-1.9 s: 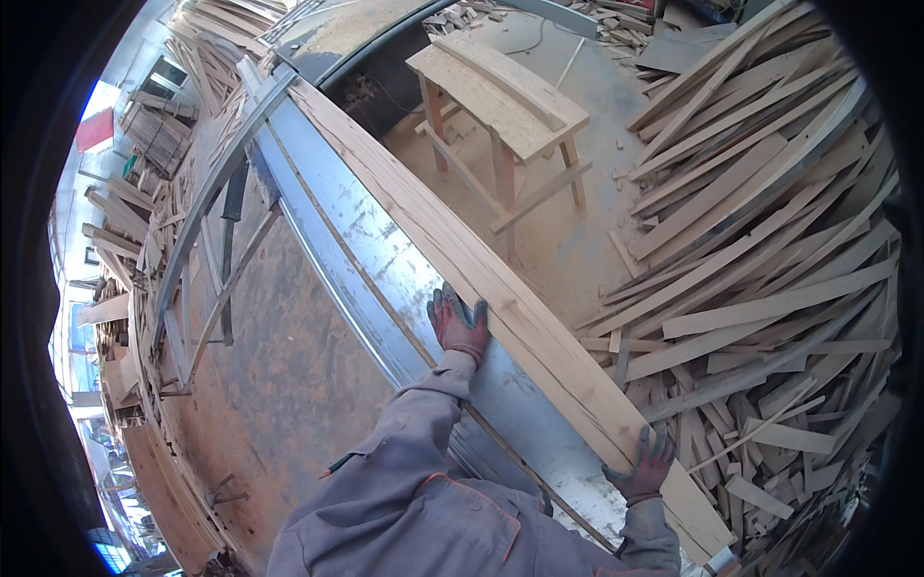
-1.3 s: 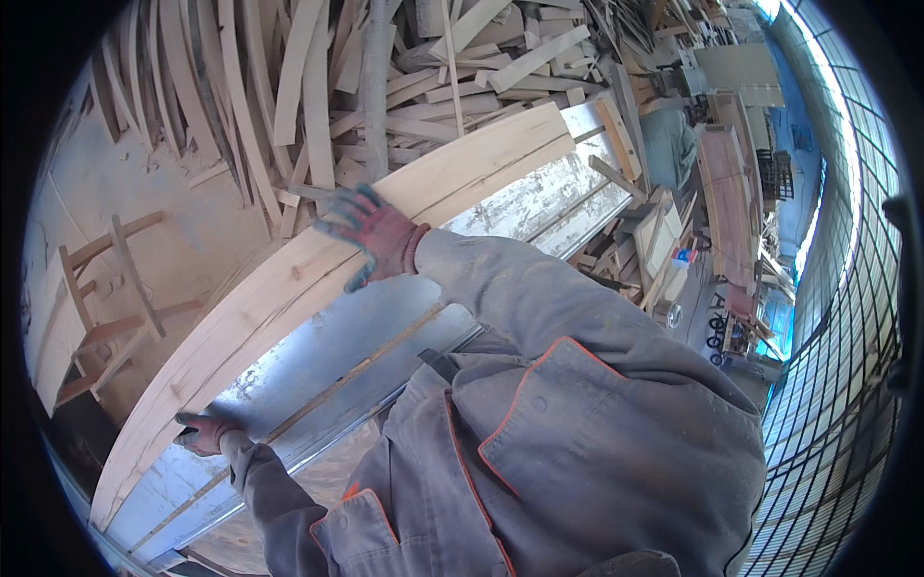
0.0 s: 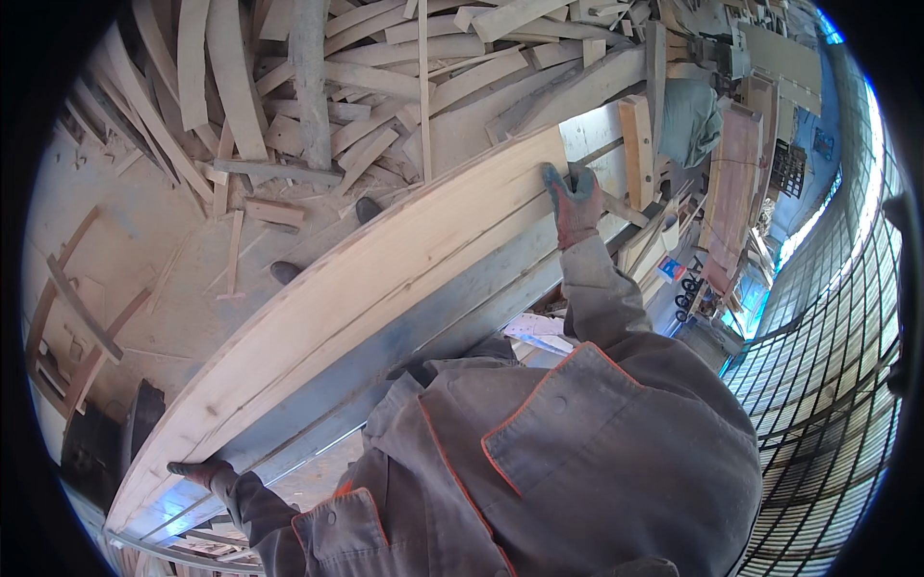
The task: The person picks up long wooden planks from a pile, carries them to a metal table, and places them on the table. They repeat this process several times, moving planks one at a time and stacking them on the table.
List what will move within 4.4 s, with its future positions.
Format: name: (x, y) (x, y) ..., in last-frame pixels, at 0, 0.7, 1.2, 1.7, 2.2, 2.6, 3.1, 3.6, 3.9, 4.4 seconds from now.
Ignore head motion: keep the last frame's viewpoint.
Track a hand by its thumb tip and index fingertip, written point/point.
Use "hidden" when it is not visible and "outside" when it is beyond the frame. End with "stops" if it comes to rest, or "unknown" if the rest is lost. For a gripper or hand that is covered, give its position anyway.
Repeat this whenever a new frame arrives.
long cracked wooden plank: (296, 320) (302, 317) (294, 315) (297, 294) (314, 283) (320, 281) (189, 417) (169, 418) (168, 422) (158, 421)
left hand: (167, 465)/(172, 451) (167, 464)/(174, 451) (166, 453)/(180, 453) (163, 457)/(175, 445) (171, 443)/(179, 420) (178, 434)/(187, 406) (169, 429)/(190, 453) (165, 434)/(182, 452) (161, 433)/(182, 454) (155, 441)/(175, 461)
right hand: (546, 175)/(561, 168) (545, 184)/(561, 173) (543, 171)/(565, 153) (520, 180)/(535, 152) (520, 200)/(537, 176) (526, 199)/(539, 164) (538, 163)/(545, 144) (542, 142)/(548, 130) (547, 159)/(550, 136) (527, 149)/(534, 132)

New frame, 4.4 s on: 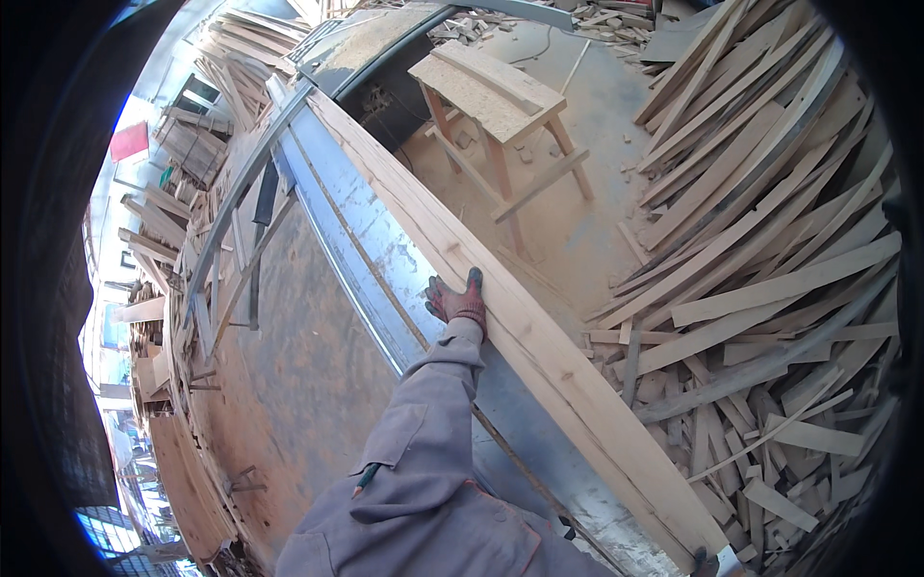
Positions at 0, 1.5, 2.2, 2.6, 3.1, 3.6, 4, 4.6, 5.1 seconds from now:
long cracked wooden plank: (488, 281) (450, 237) (446, 232) (450, 239) (464, 245) (445, 232) (463, 246) (458, 246) (453, 242)
metal sliding saw table: (401, 288) (401, 288) (401, 288) (401, 288) (401, 288) (401, 288) (401, 288) (401, 288) (388, 259)
left hand: (477, 272)/(434, 278) (435, 222)/(399, 234) (436, 226)/(403, 237) (435, 244)/(404, 247) (395, 216)/(378, 217) (400, 199)/(380, 205) (461, 245)/(419, 259) (451, 235)/(409, 246) (436, 220)/(397, 231)
right hand: (700, 549)/(705, 548) (685, 522)/(690, 522) (691, 506)/(694, 513) (695, 501)/(699, 509) (696, 505)/(699, 515) (696, 516)/(699, 527) (696, 528)/(700, 539) (688, 532)/(693, 542) (681, 522)/(685, 527)

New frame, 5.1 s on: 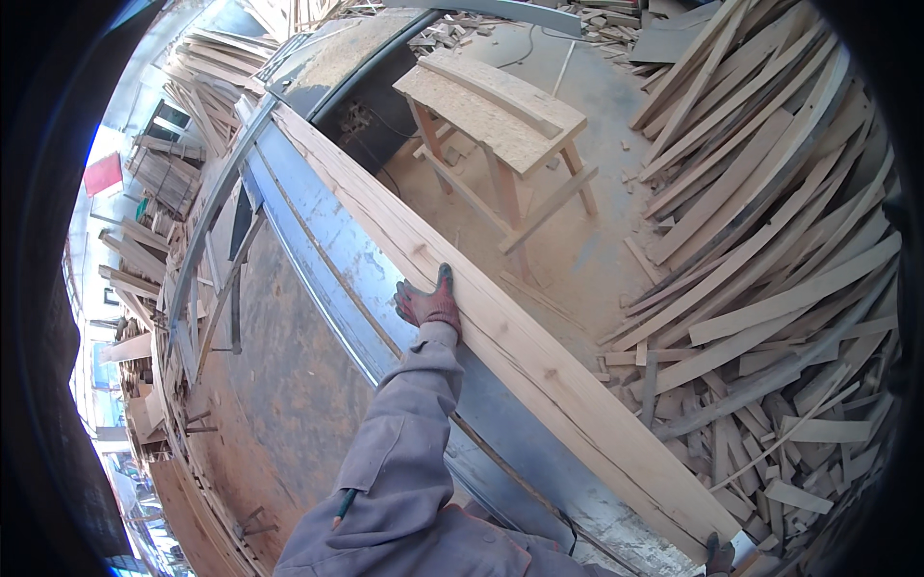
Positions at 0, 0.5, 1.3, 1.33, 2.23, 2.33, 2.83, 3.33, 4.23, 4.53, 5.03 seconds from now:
long cracked wooden plank: (469, 291) (445, 268) (438, 251) (438, 250) (399, 224) (419, 238) (378, 205) (399, 206) (339, 162) (328, 152) (315, 139)
metal sliding saw table: (387, 303) (366, 283) (342, 253) (342, 251) (327, 239) (323, 233) (314, 222) (302, 202) (280, 173) (275, 162) (268, 150)
left hand: (448, 269)/(402, 282) (428, 247)/(385, 262) unknown
right hand: (714, 537)/(717, 538) (706, 527)/(713, 529) (692, 508)/(698, 513) (691, 507)/(697, 512) (668, 488)/(673, 495) (665, 485)/(670, 491) (647, 464)/(651, 482) (631, 440)/(643, 457) (564, 384)/(588, 409) (544, 355)/(558, 379) (480, 295)/(496, 319)

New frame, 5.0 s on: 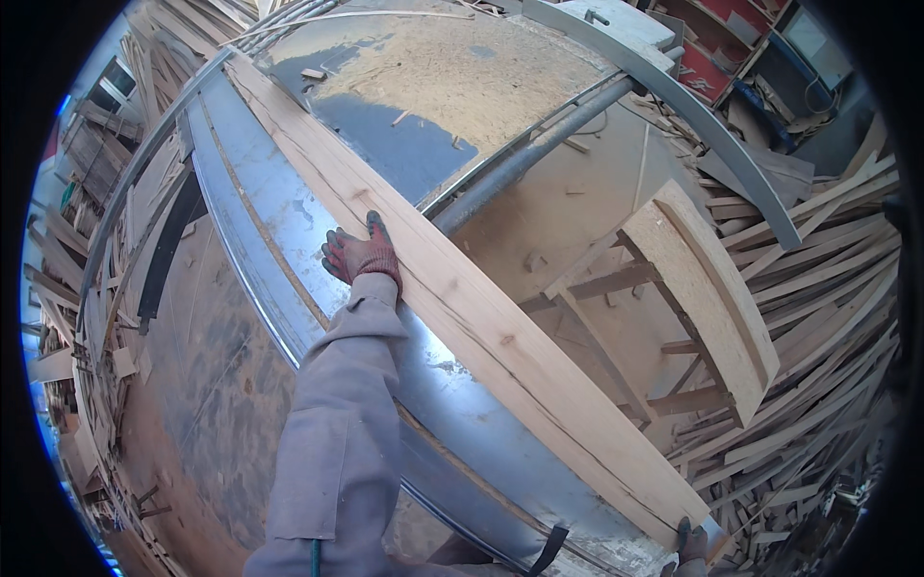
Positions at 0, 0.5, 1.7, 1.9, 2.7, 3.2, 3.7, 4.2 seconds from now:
long cracked wooden plank: (411, 248) (376, 216) (339, 183) (334, 180) (324, 159) (320, 148) (317, 144) (343, 172)
metal sliding saw table: (329, 288) (299, 252) (286, 238) (293, 235) (290, 221) (285, 200) (278, 191) (305, 237)
left hand: (375, 213)/(332, 233) (340, 178)/(305, 198) (302, 144)/(274, 162) (299, 139)/(270, 157) (287, 120)/(261, 139) (278, 109)/(256, 128) (276, 105)/(253, 125) (311, 147)/(280, 157)
right hand: (685, 520)/(685, 528) (663, 506)/(666, 518) (617, 469)/(625, 480) (609, 463)/(617, 473) (594, 440)/(602, 451) (570, 423)/(580, 425) (535, 386)/(552, 405) (527, 392)/(543, 405)

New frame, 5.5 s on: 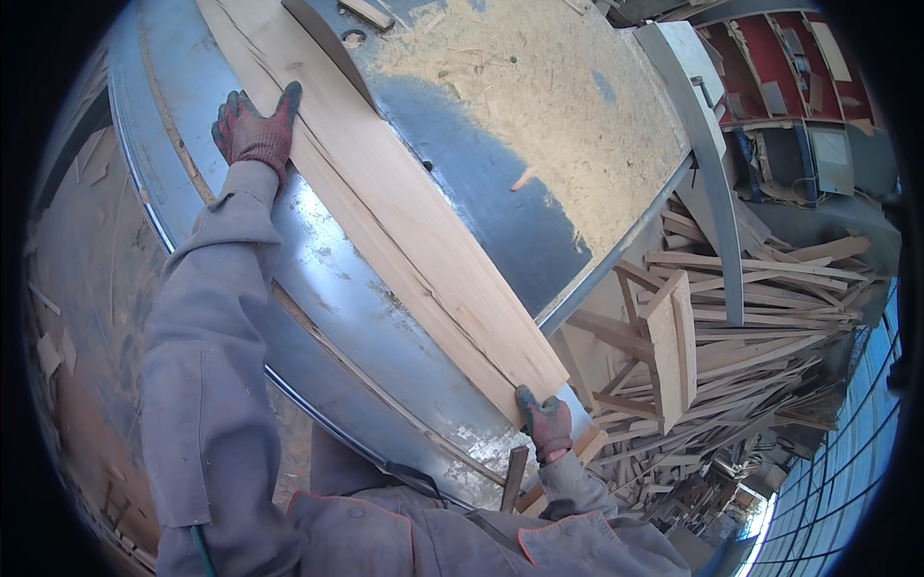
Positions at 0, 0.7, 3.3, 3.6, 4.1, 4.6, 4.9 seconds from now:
long cracked wooden plank: (368, 173) (312, 119) (302, 106) (294, 84) (216, 48) (149, 97) (121, 120)
metal sliding saw table: (300, 252) (257, 200) (248, 178) (241, 151) (207, 99) (205, 90) (192, 73)
left hand: (294, 89)/(232, 94) (261, 39)/(208, 48) unknown
right hand: (522, 399)/(536, 409) (497, 363)/(508, 371) (386, 248)/(413, 270) (352, 198)/(382, 229) (261, 174)/(295, 206) (205, 276)/(228, 285) (210, 329)/(236, 320)

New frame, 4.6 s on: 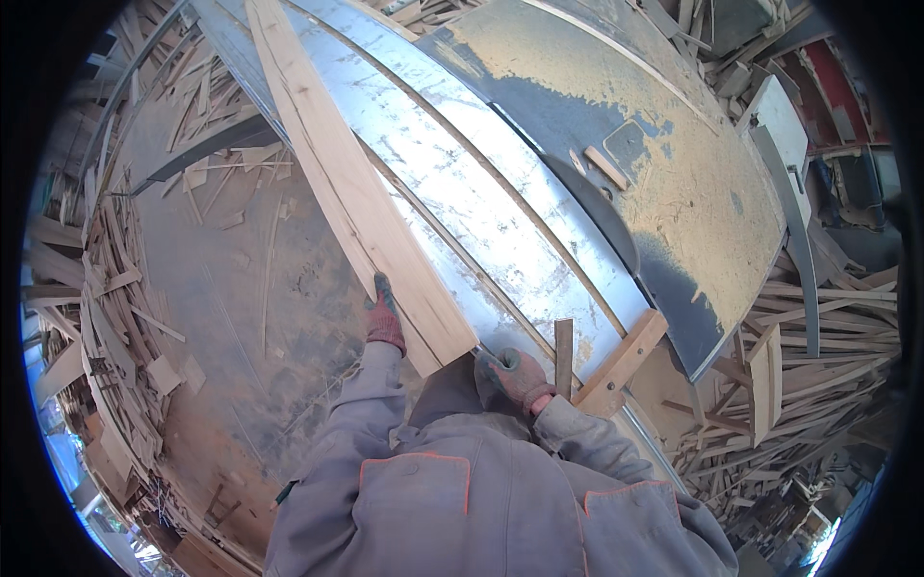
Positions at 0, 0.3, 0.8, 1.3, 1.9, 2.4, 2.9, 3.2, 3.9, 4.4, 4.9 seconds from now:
long cracked wooden plank: (344, 180) (317, 203) (354, 223) (382, 267) (366, 221) (354, 202) (346, 199) (340, 218) (318, 238) (330, 239) (332, 197)
metal sliding saw table: (426, 188) (404, 168) (411, 152) stops
left hand: (378, 278)/(383, 289) (362, 327)/(369, 332) (460, 388)/(442, 367) (404, 337)/(407, 329) (399, 296)/(389, 301) (349, 231)/(353, 244) (369, 207)/(350, 175) (436, 133)/(439, 96) (447, 111)/(449, 77) (480, 135)/(486, 105) (325, 164)/(306, 154)
right hand: (485, 363)/(497, 366) (486, 400)/(500, 390) (498, 434)/(520, 408) (531, 419)/(528, 415) (516, 447)/(512, 448) (528, 449)/(528, 452) (540, 437)/(562, 437) (540, 447)/(545, 447) (542, 475)/(531, 474) (536, 462)/(528, 466) (532, 449)/(527, 455)

